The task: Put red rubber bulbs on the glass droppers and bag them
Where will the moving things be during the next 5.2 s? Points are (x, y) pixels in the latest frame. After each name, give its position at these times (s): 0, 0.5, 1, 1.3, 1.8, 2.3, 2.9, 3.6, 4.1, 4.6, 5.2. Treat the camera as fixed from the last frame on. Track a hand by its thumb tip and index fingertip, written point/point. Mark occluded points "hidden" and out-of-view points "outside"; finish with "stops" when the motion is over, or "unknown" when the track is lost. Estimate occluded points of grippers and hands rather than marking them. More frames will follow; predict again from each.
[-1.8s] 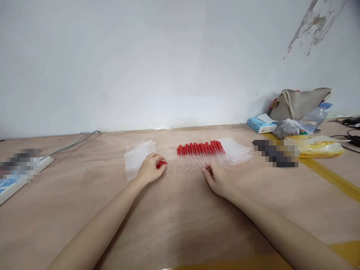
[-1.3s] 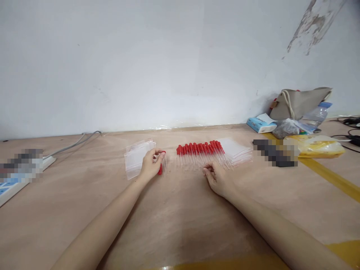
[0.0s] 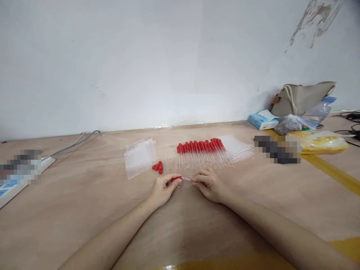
red rubber bulb: (177, 178) (178, 184) (178, 183) (189, 158) (194, 152) hidden hidden hidden hidden hidden hidden
glass dropper tube: (188, 179) (189, 181) (188, 181) (198, 167) hidden hidden hidden hidden hidden hidden hidden
red rubber bulb: (157, 167) (157, 167) (157, 167) (157, 167) (157, 167) (157, 167) (153, 168) (166, 171) (175, 179) (178, 184) (177, 187)
glass dropper tube: hidden hidden hidden hidden hidden hidden (179, 170) (186, 171) (189, 176) (189, 183) (186, 185)
left hand: (181, 180)/(183, 178) (184, 184)/(185, 184) (185, 186)/(187, 183) (166, 170)/(166, 163) (157, 164)/(158, 162) (155, 163)/(158, 162) (159, 166)/(159, 166) (168, 172)/(171, 167) (179, 180)/(181, 178) (181, 185)/(183, 185) (183, 187)/(183, 189)
right hand: (195, 183)/(191, 182) (196, 181)/(190, 181) (194, 182)/(191, 183) (200, 168)/(200, 172) (191, 152)/(194, 158) (175, 165)/(178, 167) (179, 171)/(183, 173) (192, 173)/(192, 173) (198, 178)/(191, 177) (195, 182)/(192, 185) (191, 184)/(190, 187)

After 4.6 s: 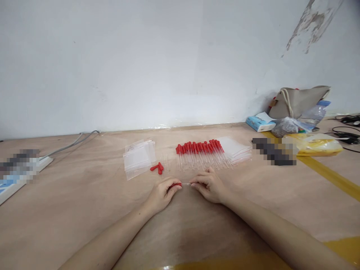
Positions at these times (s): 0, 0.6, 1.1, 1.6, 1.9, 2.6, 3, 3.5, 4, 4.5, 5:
red rubber bulb: (177, 184) (175, 187) (176, 185) (191, 153) (189, 153) hidden hidden hidden hidden hidden hidden
red rubber bulb: (160, 171) (160, 171) (160, 171) (160, 171) (160, 171) (160, 171) (161, 169) (175, 174) (175, 177) (178, 182) (178, 185)
glass dropper tube: hidden hidden hidden hidden hidden hidden (189, 161) (187, 174) (186, 177) (187, 181) (185, 184)
left hand: (180, 186)/(182, 186) (182, 187)/(181, 190) (180, 188)/(181, 187) (153, 165)/(155, 164) (154, 167)/(158, 165) (159, 168)/(162, 163) (159, 166)/(162, 162) (176, 177)/(179, 173) (177, 179)/(180, 176) (180, 184)/(183, 185) (180, 186)/(182, 188)
right hand: (194, 183)/(190, 185) (190, 185)/(189, 188) (189, 187)/(189, 190) (189, 154)/(191, 161) (186, 153)/(189, 158) (168, 163)/(169, 165) (190, 162)/(191, 164) (195, 176)/(189, 174) (193, 180)/(189, 179) (195, 179)/(191, 181) (190, 183)/(188, 186)

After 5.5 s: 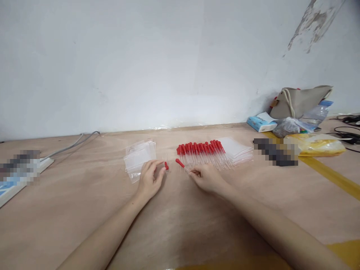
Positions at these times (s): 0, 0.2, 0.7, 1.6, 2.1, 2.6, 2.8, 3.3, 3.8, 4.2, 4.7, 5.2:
red rubber bulb: (179, 162) (177, 154) stops
red rubber bulb: (166, 166) (166, 166) (166, 166) (197, 168) (203, 169) (198, 180) (196, 179) (196, 180) (193, 183) (195, 183) (194, 187) (206, 160)
glass dropper tube: hidden hidden hidden (169, 164) (170, 164) (176, 178) (181, 180) (183, 179) (183, 184) (183, 184) (182, 187) (189, 169)
red rubber bulb: (153, 171) (154, 171) (159, 166) hidden hidden (162, 164) stops
left hand: (164, 170)/(165, 163) (158, 169)/(158, 164) (161, 166)/(163, 162) (168, 162)/(166, 161) (172, 156)/(168, 162) (173, 181)/(176, 179) (176, 183)/(180, 181) (177, 184)/(183, 183) (179, 186)/(185, 187) (179, 186)/(180, 186) (178, 188)/(181, 188) (177, 184)/(181, 177)
right hand: (191, 173)/(192, 179) (182, 163)/(185, 169) (174, 160)/(177, 164) (197, 171)/(200, 174) (201, 171)/(203, 173) (194, 181)/(188, 178) (192, 181)/(186, 178) (192, 181)/(187, 180) (190, 185)/(187, 184) (191, 185)/(191, 184) (189, 189)/(188, 187) (200, 159)/(200, 156)

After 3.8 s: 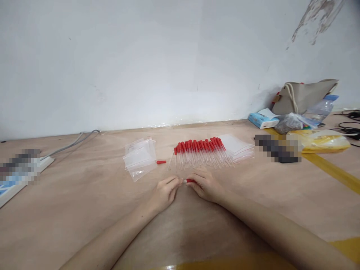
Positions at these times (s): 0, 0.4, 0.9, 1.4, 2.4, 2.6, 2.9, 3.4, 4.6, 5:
red rubber bulb: (191, 181) (193, 181) (192, 185) (204, 157) hidden hidden hidden hidden hidden hidden
glass dropper tube: (183, 181) (183, 182) (182, 184) (188, 167) hidden hidden hidden hidden hidden hidden
red rubber bulb: (161, 162) (161, 162) (161, 162) (161, 162) (161, 163) (161, 164) (158, 162) (173, 175) (175, 184) (176, 181)
glass dropper tube: (171, 160) (171, 160) (171, 160) (171, 160) (169, 164) (169, 166) (175, 167) (188, 171) (185, 182) (184, 181)
left hand: (179, 184)/(185, 185) (178, 184)/(180, 183) (178, 186)/(180, 186) (177, 181)/(181, 175) (160, 165)/(162, 159) (161, 165)/(163, 163) (157, 164)/(160, 162) (175, 178)/(179, 174) (179, 184)/(181, 187) (180, 184)/(183, 184)
right hand: (189, 183)/(187, 182) (190, 182)/(190, 182) (189, 187)/(188, 185) (200, 157)/(200, 154) (170, 159)/(175, 162) (170, 159)/(174, 161) (171, 160)/(173, 159) (197, 176)/(191, 173) (193, 181)/(187, 181) (190, 182)/(187, 185)

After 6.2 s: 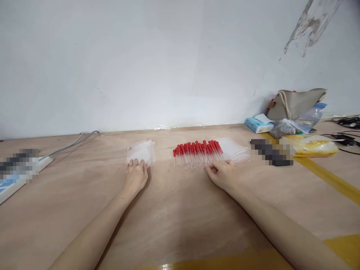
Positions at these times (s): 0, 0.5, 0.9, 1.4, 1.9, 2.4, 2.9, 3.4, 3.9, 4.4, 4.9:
clear zip bag: (139, 162) (184, 191) (185, 188) (182, 190) (184, 189) (185, 189) (187, 188) (189, 190) (189, 190) (187, 189) (190, 188)
glass dropper with red bulb: hidden hidden hidden hidden hidden hidden (211, 148) (219, 157) (214, 171) (192, 189) (188, 188)
left hand: (146, 165)/(145, 164) (175, 201)/(184, 190) (185, 201)/(184, 181) (187, 209)/(190, 188) (181, 207)/(190, 189) (180, 194)/(178, 172) (182, 199)/(183, 183) (180, 201)/(185, 186) (181, 201)/(186, 185) (183, 199)/(188, 181) (176, 195)/(180, 185)
right hand: (207, 166)/(212, 172) (200, 176)/(203, 181) (196, 183)/(199, 180) (198, 183)/(200, 185) (200, 184)/(201, 182) (200, 186)/(192, 174) (205, 146)/(206, 146) (220, 140)/(221, 143) (221, 161)/(223, 163) (201, 188)/(202, 187) (208, 161)/(206, 160)

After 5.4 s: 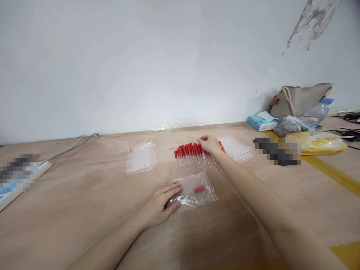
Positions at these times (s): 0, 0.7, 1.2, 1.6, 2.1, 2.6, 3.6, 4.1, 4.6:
glass dropper with red bulb: (202, 149) (218, 170) (198, 188) (194, 183) (191, 188) (190, 186) (190, 186) (190, 185) (188, 185)
glass dropper with red bulb: hidden hidden hidden hidden hidden (206, 154) (205, 181) (195, 188) (192, 187)
right hand: (199, 138)/(201, 140) (224, 161)/(227, 163) (208, 183)/(208, 181) (205, 179)/(204, 178) (210, 160)/(210, 160) (207, 151)/(207, 155) (212, 179)/(208, 174) (206, 183)/(204, 185) (205, 159)/(205, 156)

